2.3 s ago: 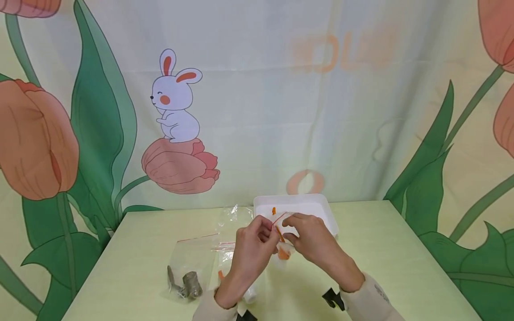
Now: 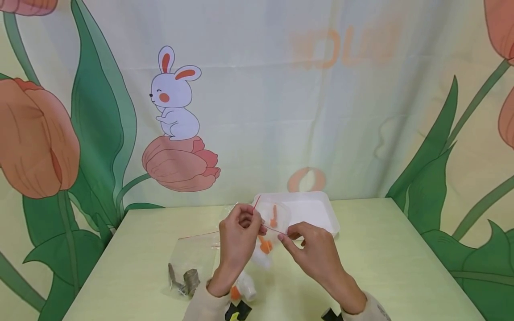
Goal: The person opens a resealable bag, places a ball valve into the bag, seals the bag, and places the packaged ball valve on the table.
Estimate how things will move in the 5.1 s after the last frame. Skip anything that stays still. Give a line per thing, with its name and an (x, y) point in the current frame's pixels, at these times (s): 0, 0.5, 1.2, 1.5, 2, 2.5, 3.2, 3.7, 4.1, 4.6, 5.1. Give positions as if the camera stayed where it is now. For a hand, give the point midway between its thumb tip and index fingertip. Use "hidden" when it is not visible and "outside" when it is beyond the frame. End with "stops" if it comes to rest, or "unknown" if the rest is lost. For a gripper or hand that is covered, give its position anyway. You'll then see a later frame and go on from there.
clear resealable bag with red strip: (267, 239) (268, 239) (276, 241) (280, 240) (281, 240) (281, 244) (283, 246) (281, 247) stops
white ball valve with orange handle: (264, 250) (264, 249) (281, 256) (287, 254) (284, 255) (285, 258) (287, 260) stops
left hand: (254, 208) (252, 209) (252, 212) (251, 212) (263, 207) (273, 208) (276, 217) (274, 219) (273, 218) (269, 219) (269, 220)
right hand: (274, 228) (274, 224) (281, 212) (285, 209) (282, 210) (281, 214) stops

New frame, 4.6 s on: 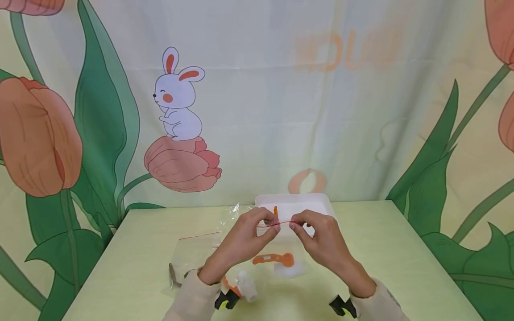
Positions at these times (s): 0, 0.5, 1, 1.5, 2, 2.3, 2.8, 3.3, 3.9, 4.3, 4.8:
left hand: (271, 220) (270, 221) (268, 221) (264, 221) (262, 222) (261, 223) (256, 224) (253, 226) (251, 226) (249, 226) (245, 225)

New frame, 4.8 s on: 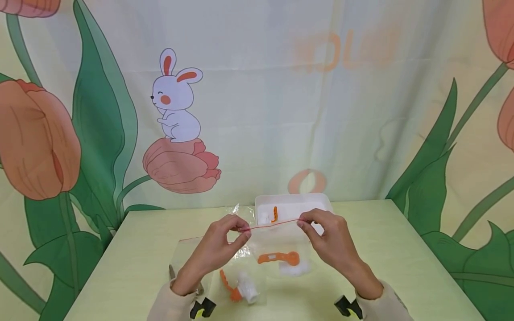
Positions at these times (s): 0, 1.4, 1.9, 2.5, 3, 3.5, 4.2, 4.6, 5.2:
clear resealable bag with red strip: (282, 249) (290, 269) (291, 284) (291, 274) (292, 269) (289, 267) stops
white ball valve with orange handle: (289, 262) (294, 283) (295, 297) (296, 294) (296, 288) (295, 285) stops
left hand: (244, 226) (253, 244) (254, 255) (258, 240) (260, 231) (259, 229) (253, 224) (247, 222) (240, 213)
right hand: (288, 218) (308, 238) (309, 250) (305, 235) (302, 225) (298, 224) (294, 224) (285, 219) (274, 223)

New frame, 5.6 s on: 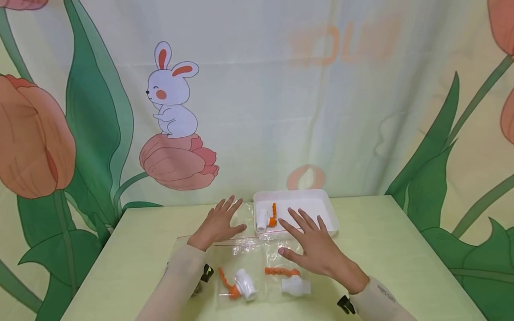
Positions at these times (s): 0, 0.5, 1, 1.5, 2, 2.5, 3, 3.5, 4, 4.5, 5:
clear resealable bag with red strip: (243, 217) (243, 217) (243, 217) (238, 215) (239, 220) (231, 223) (233, 214) (252, 216) (268, 226) hidden hidden
left hand: (239, 206) (241, 211) (240, 217) (239, 223) (233, 213) (228, 197) (229, 188) (235, 185) (240, 189) (247, 197) (251, 203)

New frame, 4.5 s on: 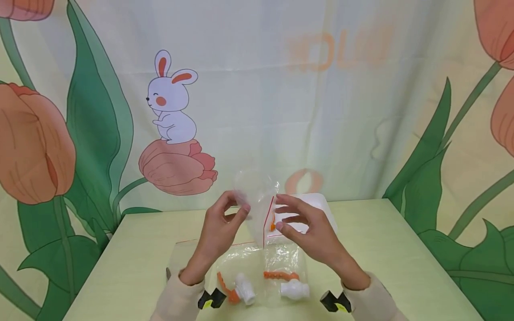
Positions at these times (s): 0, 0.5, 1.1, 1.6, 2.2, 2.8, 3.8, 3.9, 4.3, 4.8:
clear resealable bag with red strip: (255, 202) (260, 208) (262, 213) (259, 213) (263, 217) (265, 221) (260, 220) stops
left hand: (244, 199) (248, 205) (252, 208) (246, 201) (261, 217) (260, 220) (238, 221) (237, 222) (235, 223) (238, 217)
right hand: (269, 206) (266, 214) (269, 218) (271, 215) (269, 215) (266, 217) (279, 216) (280, 215) (282, 218) (272, 217)

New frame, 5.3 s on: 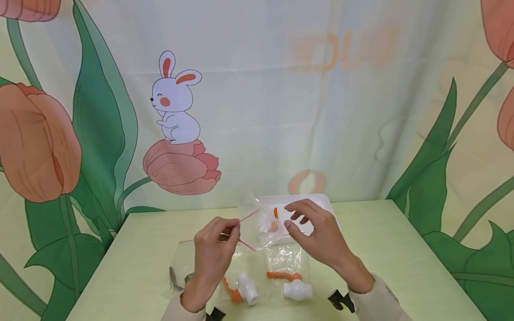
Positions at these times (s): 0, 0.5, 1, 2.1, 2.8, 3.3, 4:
clear resealable bag with red strip: (258, 222) (253, 221) (248, 222) (244, 223) (244, 224) stops
left hand: (235, 217) (231, 216) (227, 217) (226, 220) stops
right hand: (277, 210) (273, 194) (268, 190) (267, 202) (267, 212) (268, 215) (275, 217)

